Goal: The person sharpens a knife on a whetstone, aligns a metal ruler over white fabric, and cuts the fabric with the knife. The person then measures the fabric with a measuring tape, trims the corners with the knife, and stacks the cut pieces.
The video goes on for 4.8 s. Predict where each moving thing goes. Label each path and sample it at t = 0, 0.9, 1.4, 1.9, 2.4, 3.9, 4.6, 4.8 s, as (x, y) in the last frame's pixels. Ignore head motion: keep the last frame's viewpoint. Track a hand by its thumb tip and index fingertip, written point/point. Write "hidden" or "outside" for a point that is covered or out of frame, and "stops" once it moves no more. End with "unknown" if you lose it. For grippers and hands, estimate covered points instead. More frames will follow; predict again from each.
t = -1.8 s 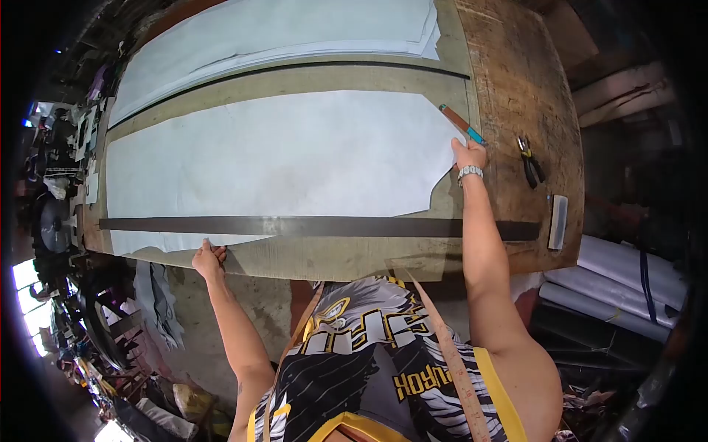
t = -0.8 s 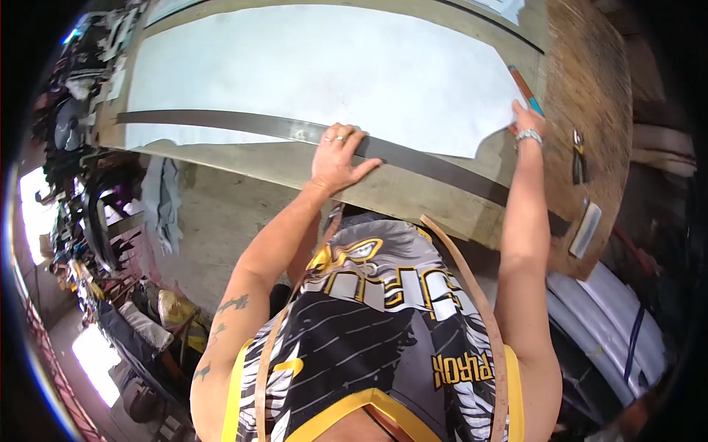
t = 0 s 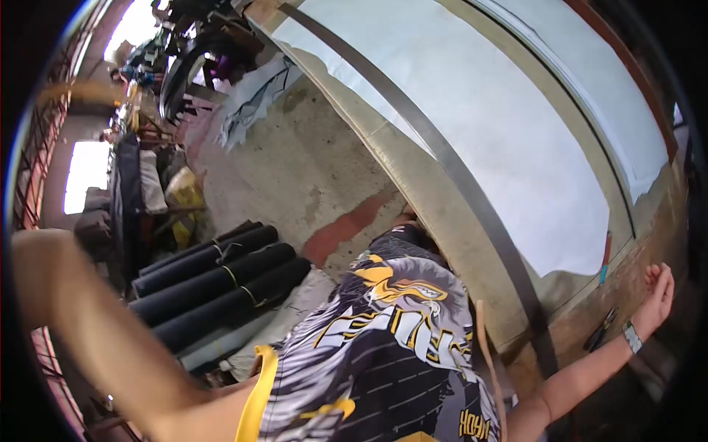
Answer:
orange-pink measuring tape: (490, 365) (397, 141) (344, 58) (450, 80) (365, 160) (346, 46) (369, 66) (404, 119)
left hand: (113, 329)/(112, 293) (313, 82)/(315, 86) (296, 18)/(293, 17) (370, 92)/(386, 107) (328, 12)/(329, 36) (305, 12)/(299, 9) stops
right hand: (665, 276)/(662, 266) (516, 258)/(514, 271) (491, 220)/(488, 227) (643, 239)/(684, 232) (524, 415)/(535, 407) (475, 216)/(477, 230) (487, 241)/(489, 243) (507, 267)/(505, 280)

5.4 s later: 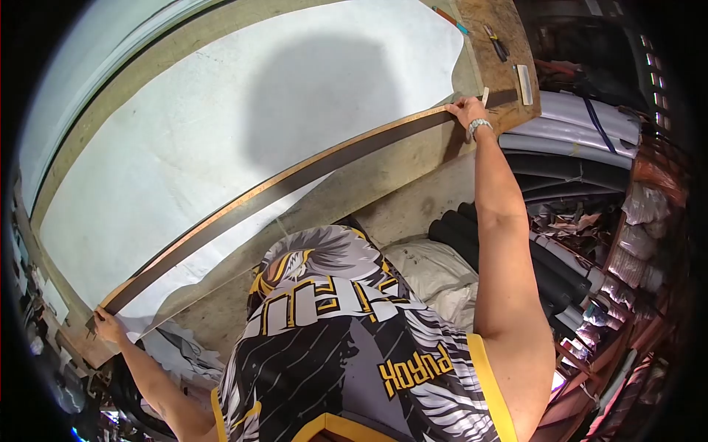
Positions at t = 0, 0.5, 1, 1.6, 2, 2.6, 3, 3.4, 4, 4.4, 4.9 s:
large white fabric sheet: (232, 119) (232, 119) (232, 119) (232, 119) (204, 129) (227, 122) (208, 138) (212, 134) (213, 137) (180, 150) (217, 129)
orange-pink measuring tape: (260, 189) (258, 187) (326, 208) (466, 254) (423, 362) stops
left hand: (98, 303)/(93, 309) (98, 301)/(92, 311) (58, 341)/(65, 344) (145, 350)/(152, 352) (135, 321)/(139, 325) (134, 313)/(138, 308) (152, 294)/(159, 293) (150, 293)/(158, 293) (147, 306)/(159, 300) (144, 312)/(157, 310) (142, 303)/(150, 298)
right hand: (447, 106)/(456, 107) (446, 107)/(454, 106) (612, 51)/(600, 59) (503, 236)/(496, 233) (367, 159)/(354, 166) (354, 160)/(350, 166) (319, 191)/(312, 197) (305, 206)/(299, 214) (321, 185)/(317, 188) (321, 176)/(321, 187) (317, 184)/(316, 188)

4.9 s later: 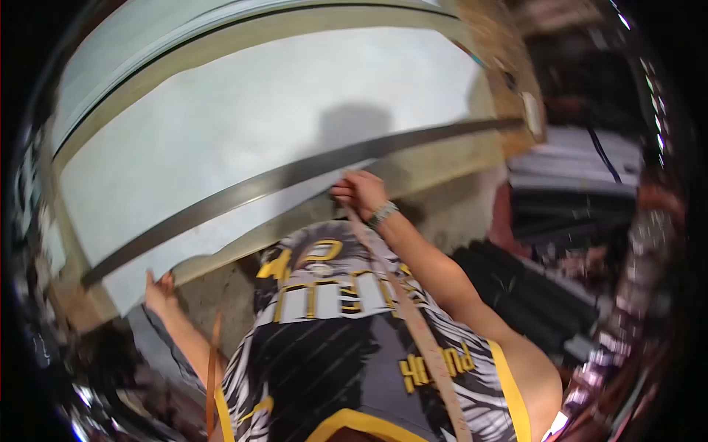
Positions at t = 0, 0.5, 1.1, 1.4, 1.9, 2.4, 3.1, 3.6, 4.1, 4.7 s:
large white fabric sheet: (254, 127) (266, 122) (275, 117) stops
knife with brown and teal handle: (467, 52) (467, 52) (467, 52) (467, 52) (461, 50) (478, 30) (508, 63) hidden hidden (527, 103)
left hand: (147, 269)/(156, 267) (144, 269)/(156, 271) (276, 194)/(248, 175) (414, 144)/(392, 132) (419, 136)/(401, 133) (326, 126)/(291, 135) (181, 75)/(147, 85) unknown
right hand: (347, 172)/(346, 176) (348, 172)/(347, 180) (424, 134)/(422, 139) (478, 60)/(476, 54) (472, 57)/(473, 53) (481, 37)/(485, 38) (549, 49)/(537, 57) unknown

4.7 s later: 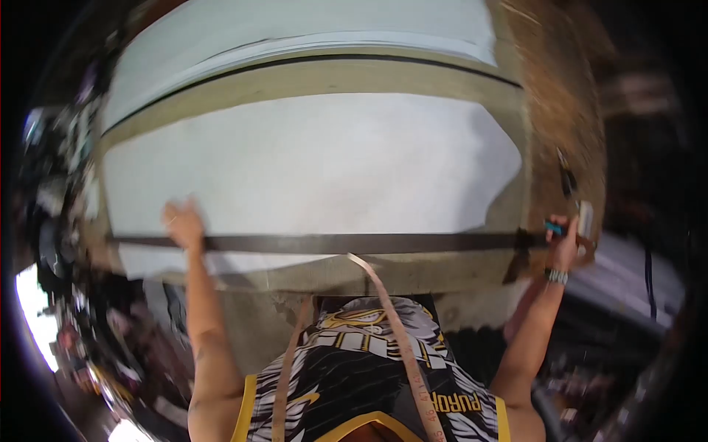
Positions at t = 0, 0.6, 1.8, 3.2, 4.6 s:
knife with brown and teal handle: (563, 231) (532, 219) (435, 224) (108, 228) (145, 226)
left hand: (192, 201)/(170, 203) (428, 243)/(418, 237) (184, 254)/(173, 247) (133, 252)/(122, 252) (158, 241)/(135, 246)
right hand: (578, 216)/(560, 218) (528, 200)/(515, 207) (419, 199)/(422, 201) (105, 242)/(111, 238) (150, 237)/(155, 230)

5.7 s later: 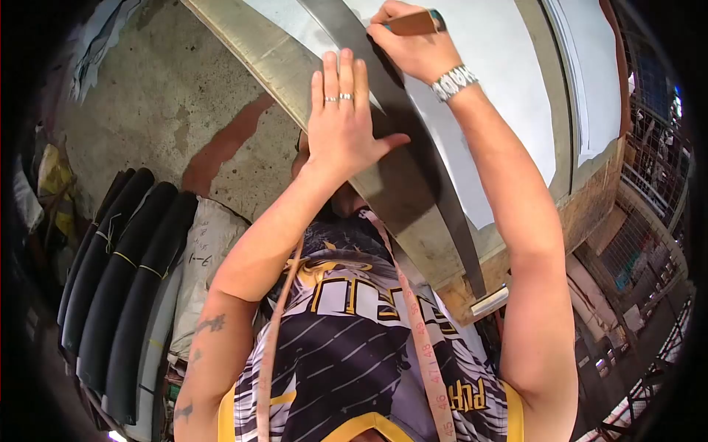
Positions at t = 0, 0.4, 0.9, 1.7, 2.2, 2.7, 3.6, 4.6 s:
large white fabric sheet: (426, 11) (426, 11) (426, 11) (426, 11) outside (456, 10) outside outside
knife with brown and teal handle: (407, 23) (470, 151) (490, 248) (520, 273) (508, 233) (614, 300) (523, 257) hidden
left hand: (403, 134)/(359, 60) (412, 144)/(366, 72) (444, 213)/(433, 184) (445, 228)/(435, 187) (406, 180)/(426, 150) (403, 182)/(425, 154) (405, 167)/(431, 124) unknown
right hand: (381, 31)/(385, 27) (428, 107)/(438, 102) (462, 183)/(462, 171) (507, 240)/(498, 238) (514, 219)/(500, 224) (610, 273)/(602, 278) (533, 259)/(526, 240) unknown

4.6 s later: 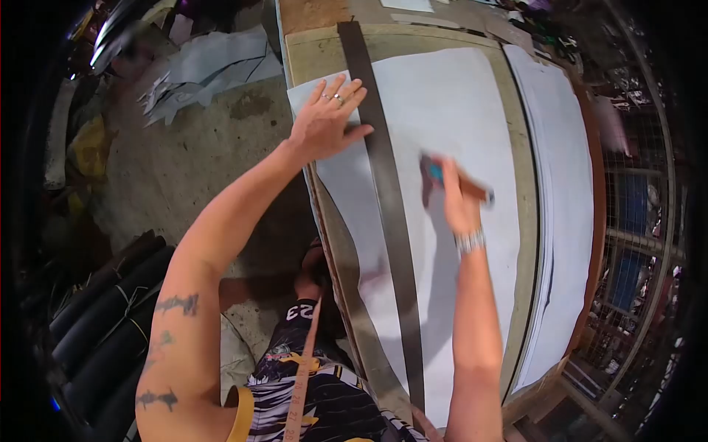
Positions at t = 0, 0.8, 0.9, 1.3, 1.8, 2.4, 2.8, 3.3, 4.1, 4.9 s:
tapered white fabric strip: hidden hidden hidden hidden (380, 272) (380, 272) (380, 272) (391, 289) (162, 394) (117, 196)
knife with brown and teal handle: (459, 182) (404, 60) (398, 48) (428, 147) (449, 274) (441, 406) (459, 396) (458, 425) (458, 425) hidden
left hand: (367, 126)/(363, 90) (369, 128)/(362, 90) (367, 126)/(362, 90) (361, 117)/(361, 86) (396, 160)/(379, 128) (371, 153)/(360, 116) (353, 120)/(339, 93) (361, 182)/(336, 158) unknown
right hand: (449, 163)/(435, 161) (376, 55)/(381, 62) (374, 55)/(381, 60) (386, 86)/(392, 94) (429, 275)/(431, 271) (442, 404)/(440, 399) (458, 401)/(467, 404) (403, 383)/(435, 383) (305, 424)/(309, 407) (165, 132)/(170, 128)

